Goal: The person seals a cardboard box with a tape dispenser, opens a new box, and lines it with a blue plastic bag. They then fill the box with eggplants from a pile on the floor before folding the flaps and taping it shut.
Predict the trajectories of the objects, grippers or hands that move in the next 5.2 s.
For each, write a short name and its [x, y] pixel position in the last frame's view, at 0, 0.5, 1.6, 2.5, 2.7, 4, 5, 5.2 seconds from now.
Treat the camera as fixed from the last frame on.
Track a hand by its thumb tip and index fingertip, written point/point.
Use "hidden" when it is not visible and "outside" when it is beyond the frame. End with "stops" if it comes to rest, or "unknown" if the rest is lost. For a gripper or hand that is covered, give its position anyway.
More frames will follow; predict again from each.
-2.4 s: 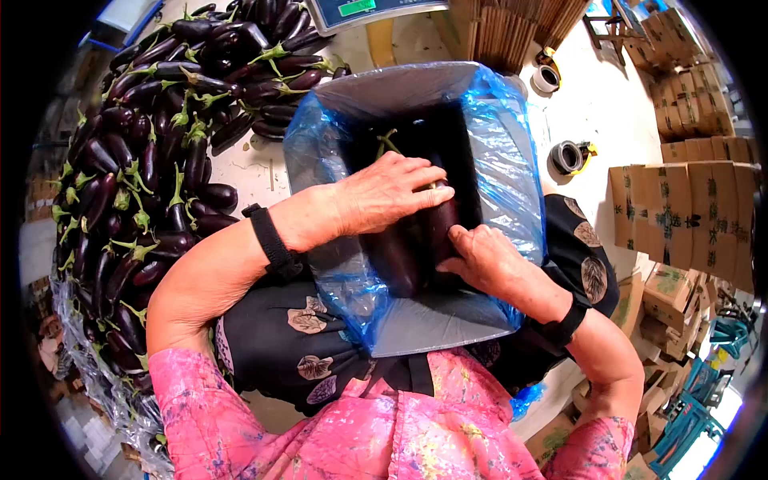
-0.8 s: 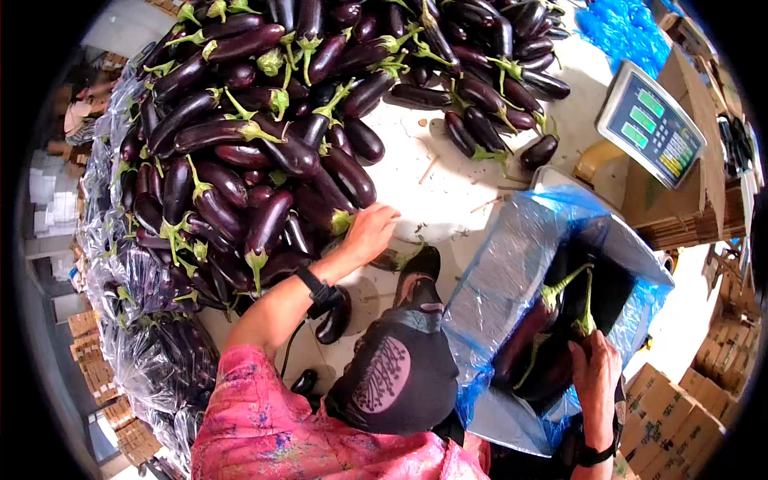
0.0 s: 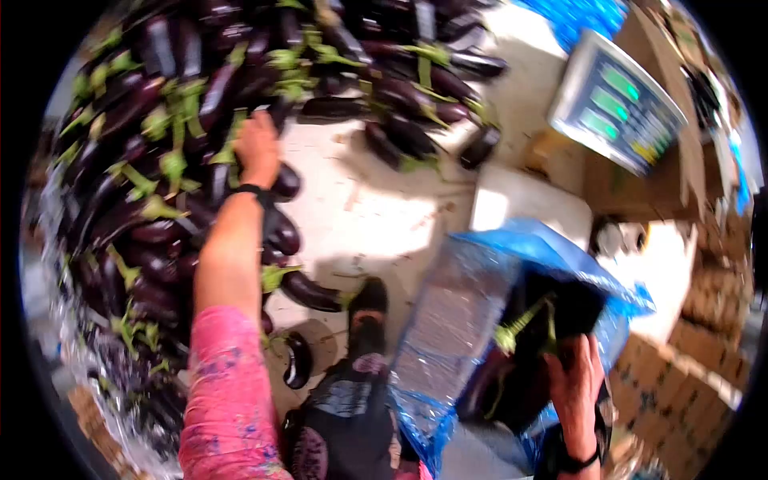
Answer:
plump eggplant: [274, 114] [328, 180] [638, 422] [573, 368] [561, 343] [563, 336] [580, 342] [580, 342]
long-stemmed eggplant: [490, 378] [490, 378] [485, 387] [488, 412] [491, 410] [483, 381] stops
purple eggplant: [534, 386] [527, 392] [534, 410] hidden hidden [516, 380] [520, 410] [526, 411]
left hand: [264, 133]/[258, 121] [290, 200]/[316, 183] [531, 373]/[617, 340] [538, 349]/[581, 331] [528, 309]/[555, 285] [542, 306]/[563, 292] [516, 371]/[536, 344] [541, 357]/[563, 332]
right hand: [551, 357]/[567, 350] [546, 367]/[566, 335] [533, 348]/[528, 319] [498, 411]/[507, 401] [504, 412]/[511, 395] [542, 373]/[544, 374] [524, 367]/[536, 357] [531, 365]/[540, 362]

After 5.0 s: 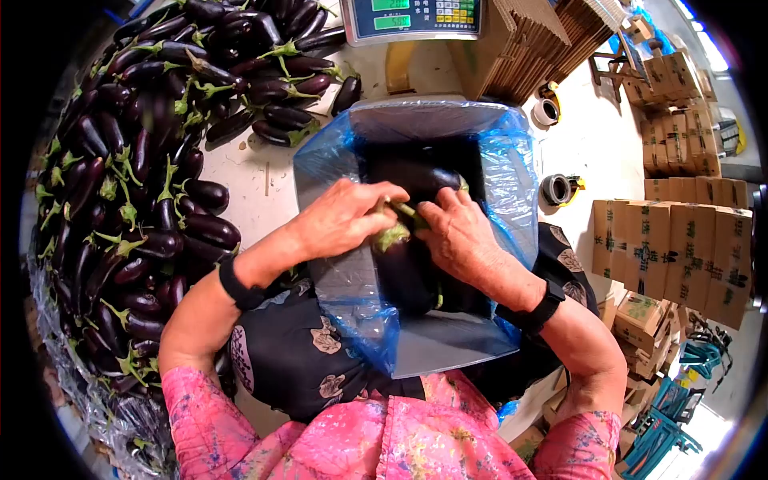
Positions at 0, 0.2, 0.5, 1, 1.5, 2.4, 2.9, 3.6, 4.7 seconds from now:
cardboard box: [422, 234] [422, 234] [422, 234] [422, 234] [422, 234] [428, 230] [430, 223] stops
purple eggplant: [456, 282] [463, 281] [461, 268] [456, 274] [459, 272] [462, 252] [462, 252] [454, 247] [430, 265]
left hand: [389, 222]/[402, 195] [407, 200]/[413, 170] [405, 191]/[415, 151] [409, 196]/[421, 152] [400, 196]/[414, 152] [326, 184]/[335, 171] [345, 148]/[346, 136] [414, 165]/[412, 154] [435, 176]/[434, 168]
right hand: [423, 231]/[429, 217] [427, 225]/[434, 219] [430, 195]/[443, 194] [431, 198]/[446, 194] [440, 210]/[450, 175] [525, 189]/[531, 172] [530, 198]/[540, 181] [446, 183]/[432, 144] [408, 206]/[420, 190]

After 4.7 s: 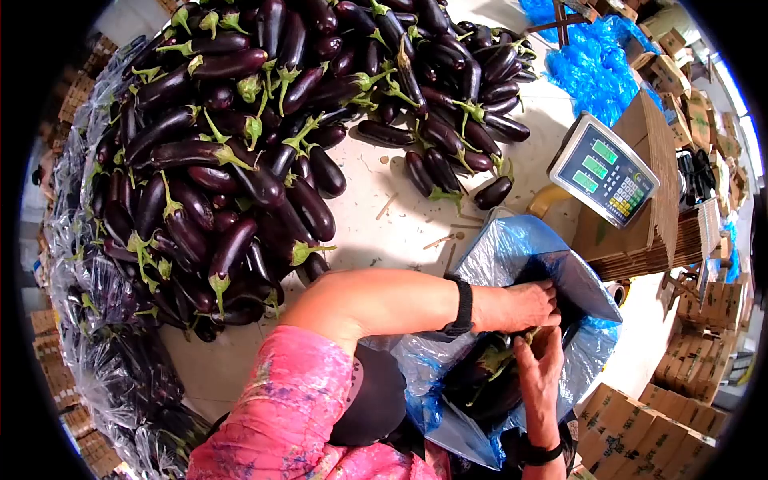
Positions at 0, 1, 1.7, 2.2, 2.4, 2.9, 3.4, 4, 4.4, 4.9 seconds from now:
plump eggplant: hidden [353, 185] [365, 198] stops
eggplant with curved stem: [440, 172] [440, 172] [431, 179] [569, 298] [569, 310] stops
long-stemmed eggplant: [476, 370] [477, 362] [479, 365] [478, 370] [484, 368] [493, 367] [481, 361] [459, 357] [456, 347] [456, 347]
purple eggplant: [506, 386] [516, 371] [511, 381] [514, 383] [514, 383] [516, 385] [504, 385] [498, 389] [505, 379] [505, 379]
left hand: [537, 320]/[540, 313] [398, 186]/[407, 165] [422, 190]/[414, 170] [531, 302]/[574, 280] [535, 313]/[573, 297] [533, 323]/[549, 302] [532, 329]/[536, 309] [519, 318]/[547, 291] [549, 299]/[572, 279] [540, 234]/[540, 205]
right hand: [521, 340]/[534, 331] [520, 314]/[524, 307] [521, 327]/[530, 325] [501, 366]/[519, 355] [507, 362]/[524, 352] [540, 331]/[544, 325] [547, 328]/[550, 334] [538, 328]/[545, 321] [611, 350]/[624, 341] [624, 336]/[626, 329]

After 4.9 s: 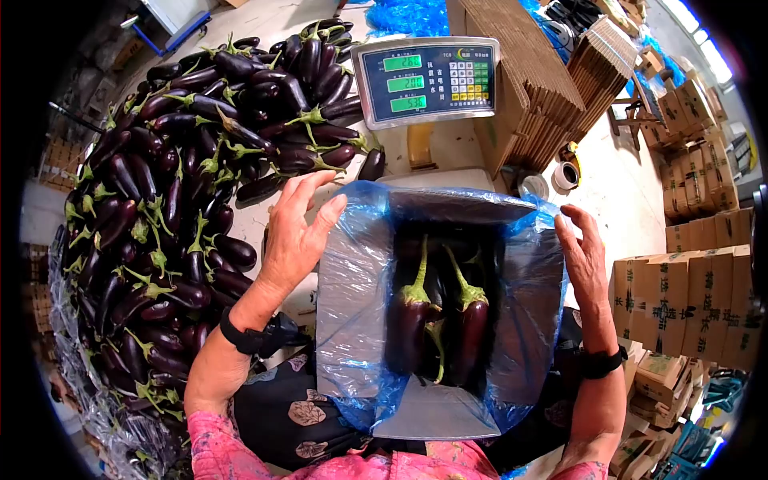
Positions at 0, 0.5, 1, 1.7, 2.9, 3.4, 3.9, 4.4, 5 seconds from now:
blue plastic liner bag: [439, 302] [440, 293] [425, 319] [427, 337] [462, 380] [488, 343] [524, 327] [460, 327] [427, 307]
left hand: [341, 201]/[333, 174] [383, 168]/[390, 168] [332, 245]/[340, 209] [375, 436]/[390, 429] [377, 439]/[381, 439] [441, 423]/[443, 388] [527, 347]/[522, 319] [411, 253]/[422, 246] [499, 331]/[507, 322]
right hand: [560, 220]/[564, 209] [524, 217]/[528, 205] [509, 352]/[513, 321] [489, 391]/[506, 362] [548, 417]/[537, 423] [495, 419]/[491, 385] [456, 358]/[442, 354] [499, 345]/[493, 340] [442, 297]/[428, 282]

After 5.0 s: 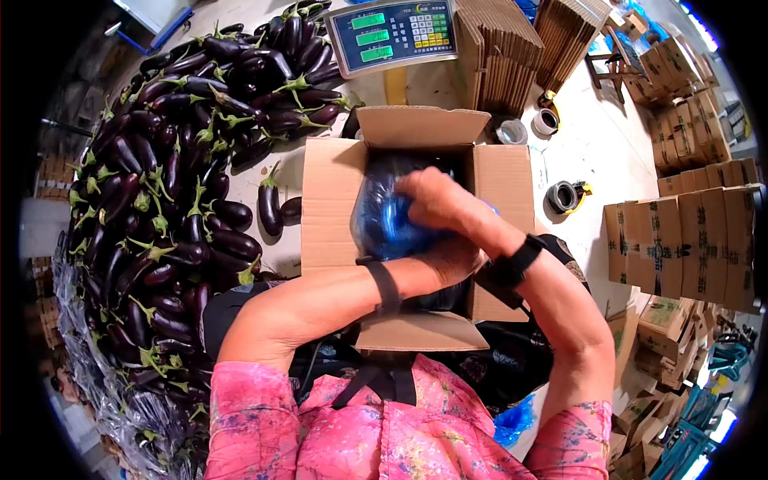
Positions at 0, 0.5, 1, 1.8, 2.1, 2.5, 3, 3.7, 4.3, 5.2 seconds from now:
cardboard box: [416, 230] [416, 230] [416, 230] [416, 230] [420, 237] [419, 240] [419, 232] [395, 227] [415, 224] [411, 219]
blue plastic liner bag: [402, 218] [425, 230] [418, 233] [405, 231] [406, 239] [410, 242] [410, 242] [410, 242] hidden hidden
left hand: [479, 248]/[487, 239] [463, 237]/[482, 217] [403, 244]/[400, 232] [410, 126]/[431, 91] [396, 184]/[404, 164] [396, 214]/[404, 175] [404, 267]/[406, 181] [343, 152]/[337, 125] [443, 162]/[435, 122] [436, 147]/[436, 130]
right hand: [416, 208]/[403, 198] [408, 259]/[399, 240] [429, 213]/[426, 207] [423, 227]/[424, 217] [424, 231]/[425, 223] [432, 369]/[416, 325] [458, 270]/[470, 211] [410, 323]/[409, 258] [399, 313]/[415, 250] [573, 263]/[587, 249]

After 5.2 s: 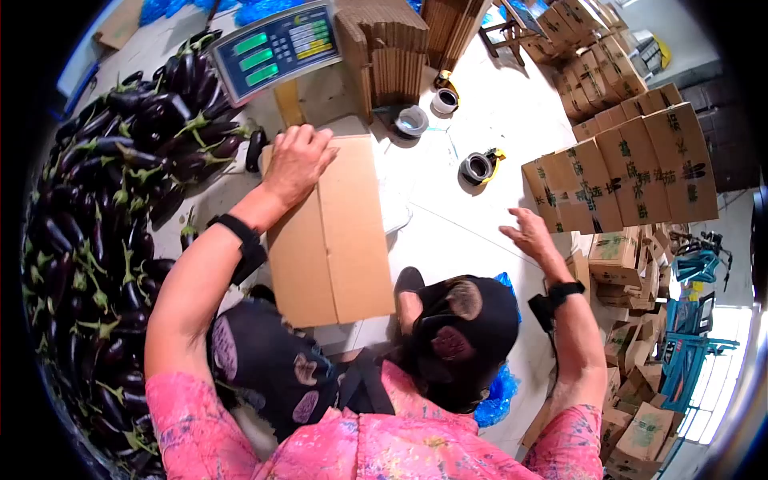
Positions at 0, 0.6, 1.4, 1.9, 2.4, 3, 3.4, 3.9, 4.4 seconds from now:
yellow tape dispenser: [481, 167] [481, 160] [442, 207] [409, 135] [302, 189] [287, 194] [275, 201] [261, 205] [298, 218]
left hand: [331, 153]/[328, 136] [326, 148]/[332, 130] [328, 150]/[326, 135] [325, 152]/[322, 140] [245, 132]/[267, 134] [234, 188]/[252, 196] [246, 205]/[253, 205] [242, 198]/[250, 207] [200, 239]/[204, 243]
right hand: [501, 227]/[511, 211] [467, 191]/[473, 173] [447, 219]/[454, 215] [437, 175]/[422, 128] [335, 222]/[332, 175] [319, 228]/[320, 175] [311, 228]/[307, 177] [303, 229]/[293, 181] [340, 237]/[333, 192]

